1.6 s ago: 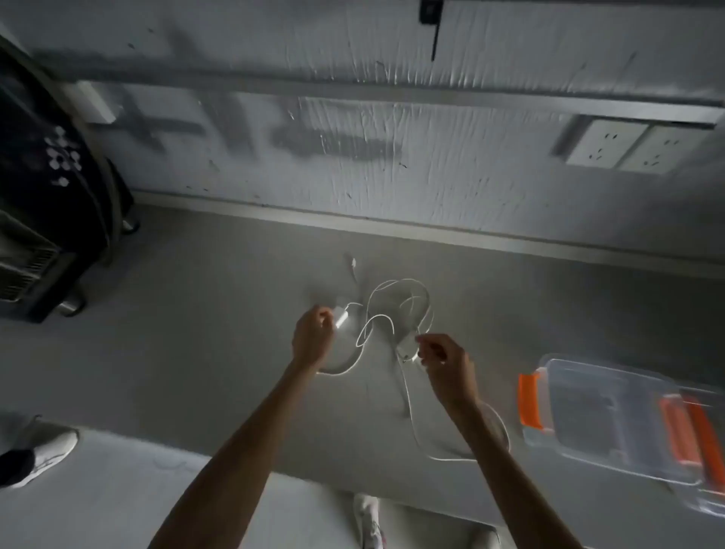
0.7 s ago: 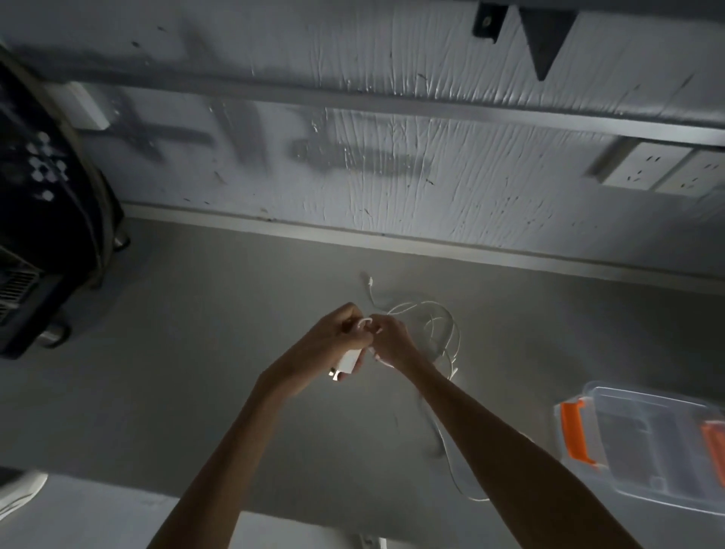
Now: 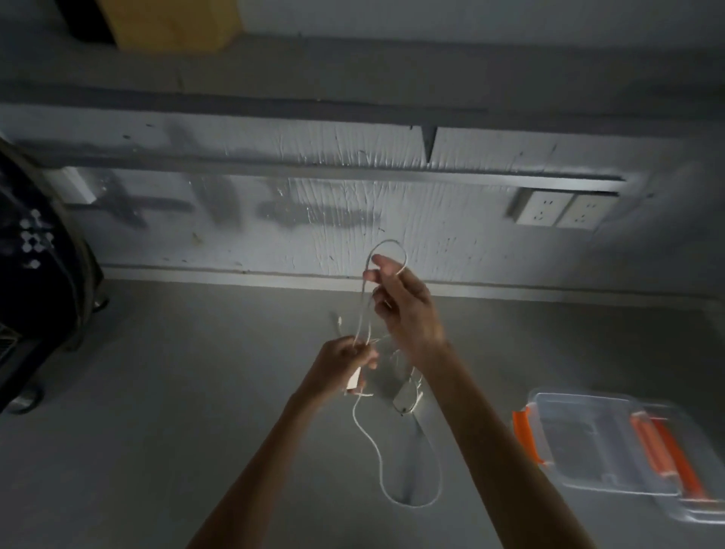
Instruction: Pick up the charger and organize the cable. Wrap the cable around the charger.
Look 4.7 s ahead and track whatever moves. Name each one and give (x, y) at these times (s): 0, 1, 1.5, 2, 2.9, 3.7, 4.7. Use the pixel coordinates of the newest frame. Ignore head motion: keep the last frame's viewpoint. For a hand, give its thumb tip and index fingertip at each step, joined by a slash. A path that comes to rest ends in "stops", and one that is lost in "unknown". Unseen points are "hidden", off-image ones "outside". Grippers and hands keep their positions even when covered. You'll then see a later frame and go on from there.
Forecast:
white charger with cable: (355, 376) (394, 419) (426, 369) (492, 341) (619, 364) outside outside
left hand: (370, 351)/(372, 359) (412, 377)/(417, 383) (425, 327)/(423, 345) (516, 276)/(528, 301) (692, 365)/(666, 383) outside outside
right hand: (378, 273)/(369, 262) (438, 306)/(432, 309) (599, 290)/(591, 287) (446, 345)/(420, 331) (646, 375)/(671, 394) outside outside

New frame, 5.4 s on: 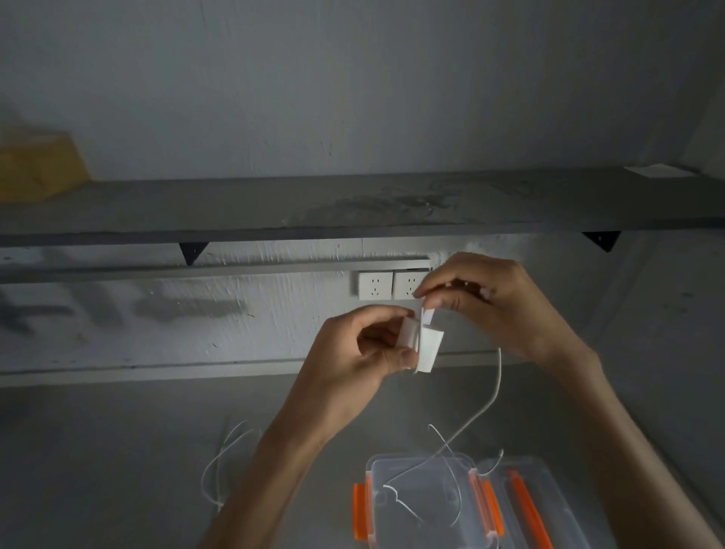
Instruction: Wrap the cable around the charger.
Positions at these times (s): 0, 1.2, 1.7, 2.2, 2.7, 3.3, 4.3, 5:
white charger with cable: (421, 345) (448, 377) (433, 365) (403, 328) (455, 366) (420, 316) (455, 358) (406, 310)
left hand: (413, 357)/(418, 316) (432, 379)/(437, 360) (413, 372)/(423, 346) (392, 335)/(393, 316) (444, 360)/(447, 347) (403, 325)/(410, 298) (443, 362)/(441, 341) (392, 315)/(393, 299)
right hand: (423, 298)/(417, 296) (463, 347)/(461, 348) (431, 318)/(421, 321) (424, 420)/(405, 404) (458, 309)/(451, 311) (419, 336)/(408, 357) (468, 329)/(461, 326) (422, 400)/(403, 376)

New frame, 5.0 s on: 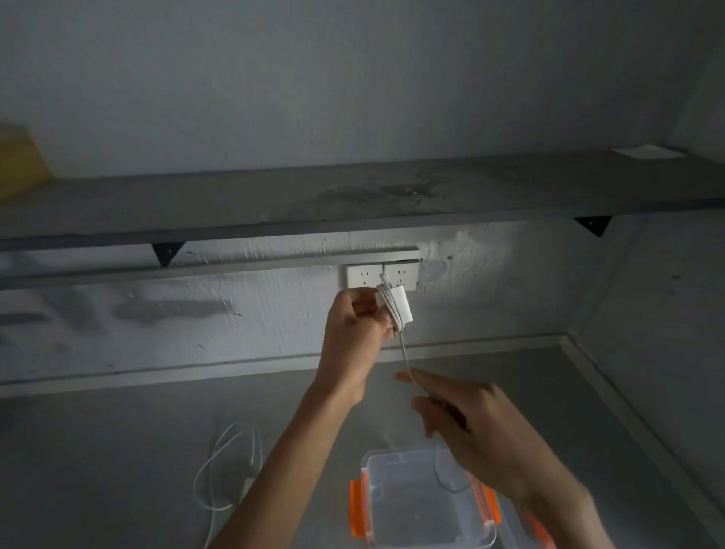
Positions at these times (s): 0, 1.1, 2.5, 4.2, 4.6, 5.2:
white charger with cable: (395, 307) (395, 322) (375, 315) (392, 363) (417, 414) (417, 309)
left hand: (382, 313)/(382, 295) (381, 329)/(385, 309) (367, 333)/(383, 319) (371, 387)/(386, 350) (399, 418)/(410, 397) (399, 325)/(404, 297)
right hand: (415, 402)/(394, 377) (430, 407)/(413, 390) (447, 422)/(440, 420) (455, 381)/(446, 389) (549, 293)/(529, 299) (506, 351)/(482, 323)

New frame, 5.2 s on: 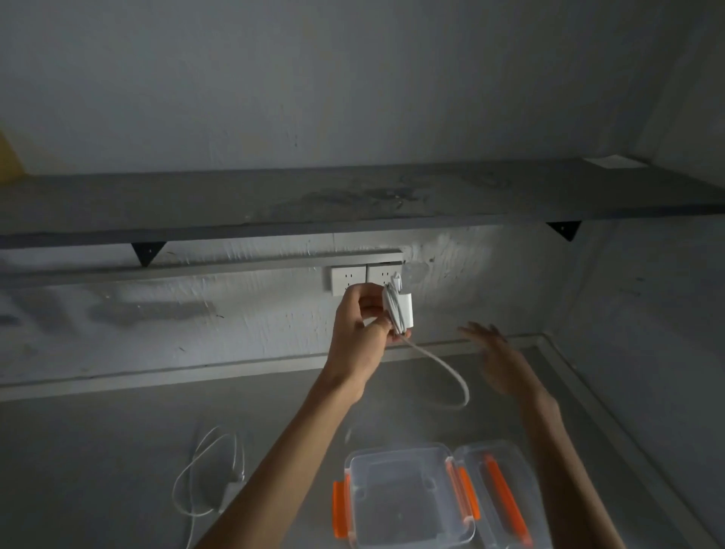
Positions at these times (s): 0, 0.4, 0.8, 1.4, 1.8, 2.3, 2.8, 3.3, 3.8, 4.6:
white charger with cable: (399, 310) (373, 297) (410, 343) (362, 309) (339, 320) (393, 377) (365, 353) (389, 375) (378, 351) (347, 341)
left hand: (381, 325)/(386, 298) (363, 307)/(364, 285) (393, 345)/(403, 322) (348, 343)/(360, 303) (345, 332)/(352, 312) (381, 393)/(389, 367) (356, 373)/(372, 346) (378, 370)/(388, 356) (399, 356)/(397, 345) (337, 321)/(358, 312)
right hand: (484, 351)/(462, 323) (404, 359)/(391, 372) (426, 294)/(420, 298) (389, 368)/(368, 348) (400, 391)/(381, 368) (410, 363)/(409, 369) (407, 400)/(400, 412) (401, 348)/(391, 345) (386, 325)/(378, 322) (403, 375)/(380, 382)

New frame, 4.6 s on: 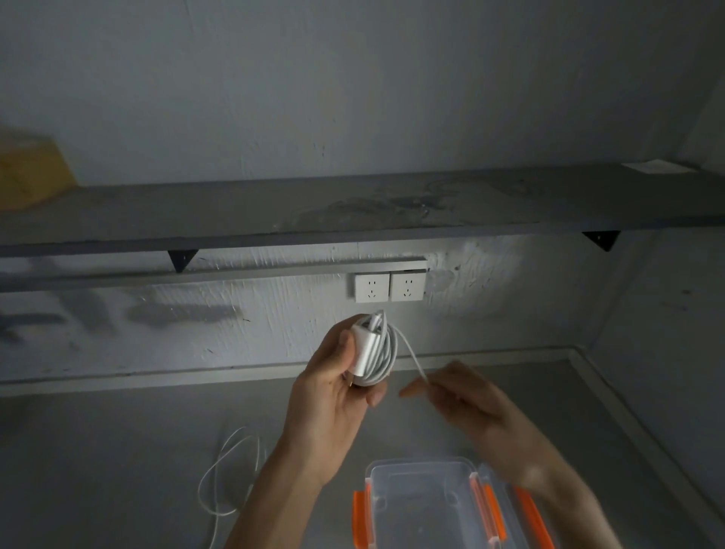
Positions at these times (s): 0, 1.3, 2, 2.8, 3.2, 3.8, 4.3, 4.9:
white charger with cable: (372, 351) (386, 357) (387, 367) (396, 377) (390, 384) (361, 381) (357, 394) (349, 386)
left hand: (362, 331)/(384, 322) (362, 340)/(387, 343) (359, 345)/(381, 362) (392, 375)/(407, 351) (388, 386)/(400, 359) (346, 378)/(376, 355) (346, 392)/(371, 369) (347, 390)/(364, 359)
right hand: (428, 388)/(405, 394) (383, 388)/(375, 377) (379, 393)/(369, 389) (401, 403)/(388, 404) (394, 399)/(393, 407) (375, 411)/(380, 396) (366, 411)/(376, 408) (368, 390)/(371, 391)

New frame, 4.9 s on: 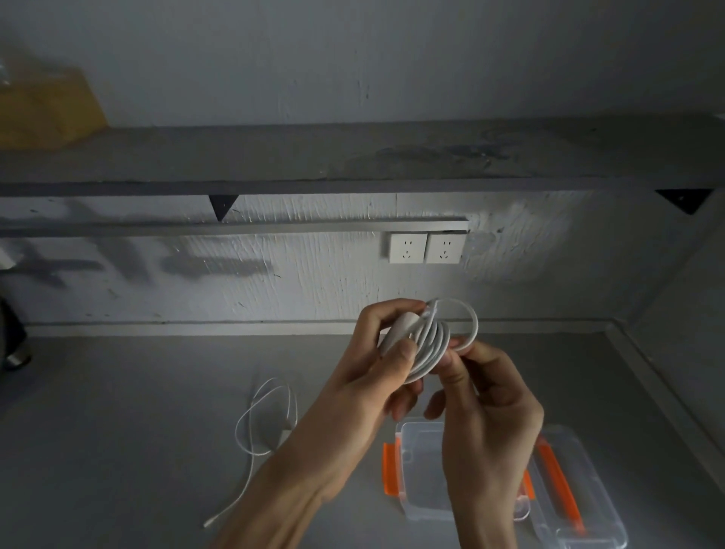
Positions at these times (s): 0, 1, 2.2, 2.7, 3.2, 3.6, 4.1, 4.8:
white charger with cable: (417, 342) (354, 331) (341, 326) (342, 333) (346, 332) (348, 329) (316, 313) (362, 327)
left hand: (418, 345)/(432, 314) (352, 349)/(392, 305) (345, 341)/(370, 292) (355, 352)/(351, 289) (352, 354)/(339, 297) (342, 354)/(333, 291) (323, 330)/(297, 284) (374, 344)/(374, 298)
right hand: (435, 347)/(442, 347) (367, 343)/(376, 343) (359, 338)/(354, 330) (374, 336)/(350, 357) (353, 350)/(355, 349) (351, 351)/(352, 340) (353, 358)/(360, 355) (389, 314)/(371, 318)

